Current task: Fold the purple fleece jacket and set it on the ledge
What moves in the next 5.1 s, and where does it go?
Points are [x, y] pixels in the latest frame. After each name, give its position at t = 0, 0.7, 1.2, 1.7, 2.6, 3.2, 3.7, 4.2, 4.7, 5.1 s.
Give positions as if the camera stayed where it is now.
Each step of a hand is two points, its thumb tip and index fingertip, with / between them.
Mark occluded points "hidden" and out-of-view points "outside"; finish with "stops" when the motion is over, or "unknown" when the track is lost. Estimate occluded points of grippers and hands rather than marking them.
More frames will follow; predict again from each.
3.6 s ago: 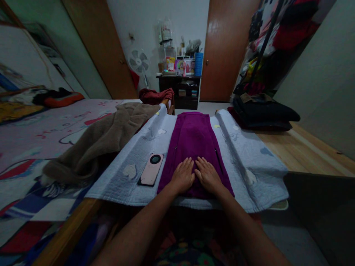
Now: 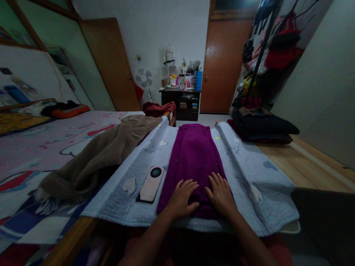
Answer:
left hand: [197, 206]/[199, 185] [196, 204]/[199, 186] [200, 206]/[203, 187] [201, 205]/[207, 185] [192, 181]/[195, 174] [188, 181]/[191, 173] [198, 195]/[202, 184] [198, 208]/[211, 198] [196, 206]/[208, 188] [198, 212]/[197, 188]
right hand: [206, 188]/[209, 176] [206, 189]/[208, 177] [213, 178]/[214, 169] [206, 179]/[211, 168] [205, 188]/[209, 189] [205, 195]/[202, 192] [207, 218]/[200, 203] [213, 171]/[216, 163] [207, 186]/[214, 175] [213, 191]/[212, 188]

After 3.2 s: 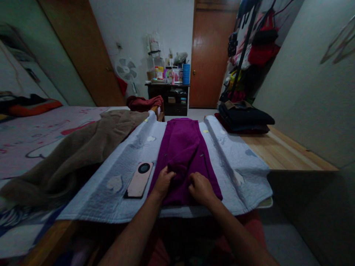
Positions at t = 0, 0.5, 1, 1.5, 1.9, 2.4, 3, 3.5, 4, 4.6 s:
left hand: [177, 173]/[179, 166] [187, 185]/[190, 175] [186, 198]/[199, 187] [185, 196]/[195, 178] [187, 201]/[186, 179] [182, 207]/[185, 182] [173, 206]/[182, 185] [177, 201]/[184, 184] [176, 196]/[181, 186] [184, 184]/[187, 177]
right hand: [194, 185]/[190, 183] [195, 205]/[189, 193] [200, 162]/[204, 155] [195, 177]/[201, 166] [201, 180]/[200, 178] [185, 180]/[183, 171] [190, 206]/[182, 183] [195, 204]/[183, 181] [194, 200]/[184, 181] [187, 174]/[184, 165]

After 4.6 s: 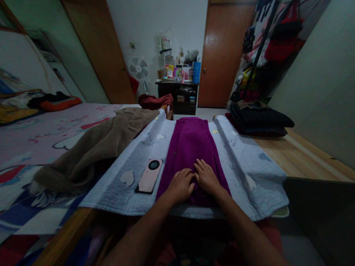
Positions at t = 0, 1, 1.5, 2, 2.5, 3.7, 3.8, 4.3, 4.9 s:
left hand: [193, 184]/[196, 177] [204, 185]/[201, 168] [202, 185]/[200, 168] [197, 183]/[203, 169] [199, 184]/[205, 172] [199, 183]/[199, 166] [199, 184]/[200, 167] [201, 184]/[199, 169] [180, 161]/[178, 153]
right hand: [195, 173]/[193, 165] [196, 149]/[197, 142] [199, 165]/[200, 154] [204, 192]/[204, 175] [213, 157]/[213, 150] [218, 188]/[215, 186] [217, 177]/[215, 181] [196, 162]/[194, 157] [196, 162]/[194, 156]

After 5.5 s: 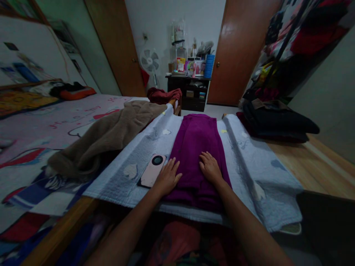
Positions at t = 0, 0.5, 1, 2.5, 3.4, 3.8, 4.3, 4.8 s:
purple fleece jacket: [198, 154] [198, 155] [198, 154] [198, 154] [197, 149] [197, 148] [196, 150] [196, 147]
left hand: [181, 175]/[179, 163] [194, 181]/[196, 168] [198, 164]/[195, 163] [208, 140]/[209, 135] [210, 144]/[210, 138] [209, 144]/[205, 134] unknown
right hand: [200, 162]/[199, 156] [200, 164]/[199, 156] [205, 162]/[201, 159] [213, 145]/[212, 139] [209, 128]/[213, 127] [208, 124]/[210, 119] [204, 123]/[209, 120] [204, 123]/[210, 119]

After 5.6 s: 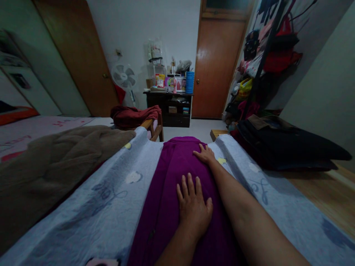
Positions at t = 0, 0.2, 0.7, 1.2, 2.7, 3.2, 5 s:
purple fleece jacket: [186, 198] [186, 198] [187, 201] [186, 205] [185, 209] [187, 206] [188, 205]
left hand: [206, 198]/[197, 178] [207, 198]/[198, 178] [207, 197]/[198, 178] [208, 197]/[198, 178] [182, 177]/[186, 171] [165, 178]/[172, 171] [177, 161]/[178, 160]
right hand: [193, 151]/[200, 144] [196, 149]/[201, 144] [201, 156]/[200, 153] [208, 174]/[207, 166] [203, 165]/[201, 157] [188, 177]/[185, 169] [181, 181]/[177, 172]

